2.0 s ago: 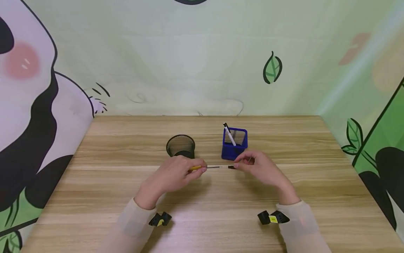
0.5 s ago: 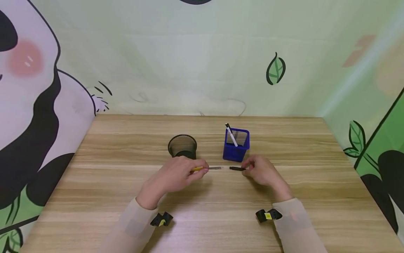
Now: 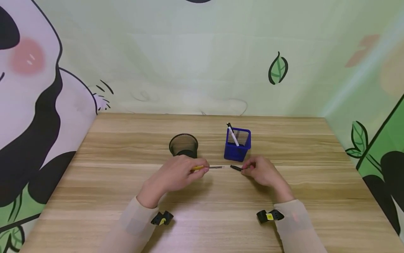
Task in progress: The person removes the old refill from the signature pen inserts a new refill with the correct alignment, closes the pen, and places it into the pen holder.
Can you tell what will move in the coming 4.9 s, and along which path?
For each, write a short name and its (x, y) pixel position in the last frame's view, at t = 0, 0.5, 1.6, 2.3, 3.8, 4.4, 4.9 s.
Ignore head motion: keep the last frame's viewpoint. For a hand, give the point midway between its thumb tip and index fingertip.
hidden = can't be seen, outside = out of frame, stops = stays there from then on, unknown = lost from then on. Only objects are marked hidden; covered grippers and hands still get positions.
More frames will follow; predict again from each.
black pen grip tip: (237, 168) (234, 168) (232, 168) (228, 168) (224, 169) stops
left hand: (205, 166) (205, 167) (205, 166) (206, 167) (211, 169) stops
right hand: (237, 167) (236, 168) (234, 166) (230, 166) (228, 166) stops

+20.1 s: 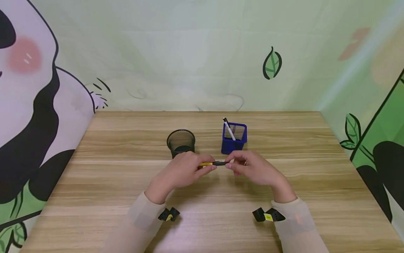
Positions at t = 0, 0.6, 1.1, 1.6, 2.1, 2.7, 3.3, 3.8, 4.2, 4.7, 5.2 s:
black pen grip tip: (220, 164) (220, 164) (221, 163) (221, 163) (221, 163) (221, 163) (221, 164) (223, 163) (225, 162) (228, 161) (231, 159)
left hand: (212, 164) (212, 164) (211, 164) (210, 164) (210, 165) (209, 165) (211, 164) (208, 164) (205, 163) (201, 162) (198, 160)
right hand: (222, 163) (224, 164) (224, 163) (221, 162) (222, 163) (223, 164) (223, 164) (224, 163) (226, 163) (228, 161) (231, 160)

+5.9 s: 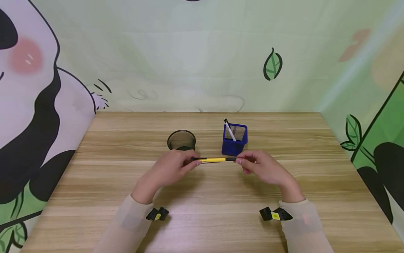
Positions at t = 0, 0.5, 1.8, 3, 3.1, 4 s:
yellow pen barrel with refill: (210, 160) (213, 159) (219, 134) (234, 119) (235, 119) (239, 126)
black pen grip tip: (232, 160) (232, 159) (235, 142) hidden hidden hidden
left hand: (198, 160) (202, 158) (211, 131) (230, 115) (231, 115) (235, 122)
right hand: (232, 160) (230, 158) (228, 142) (231, 127) (232, 125) (238, 120)

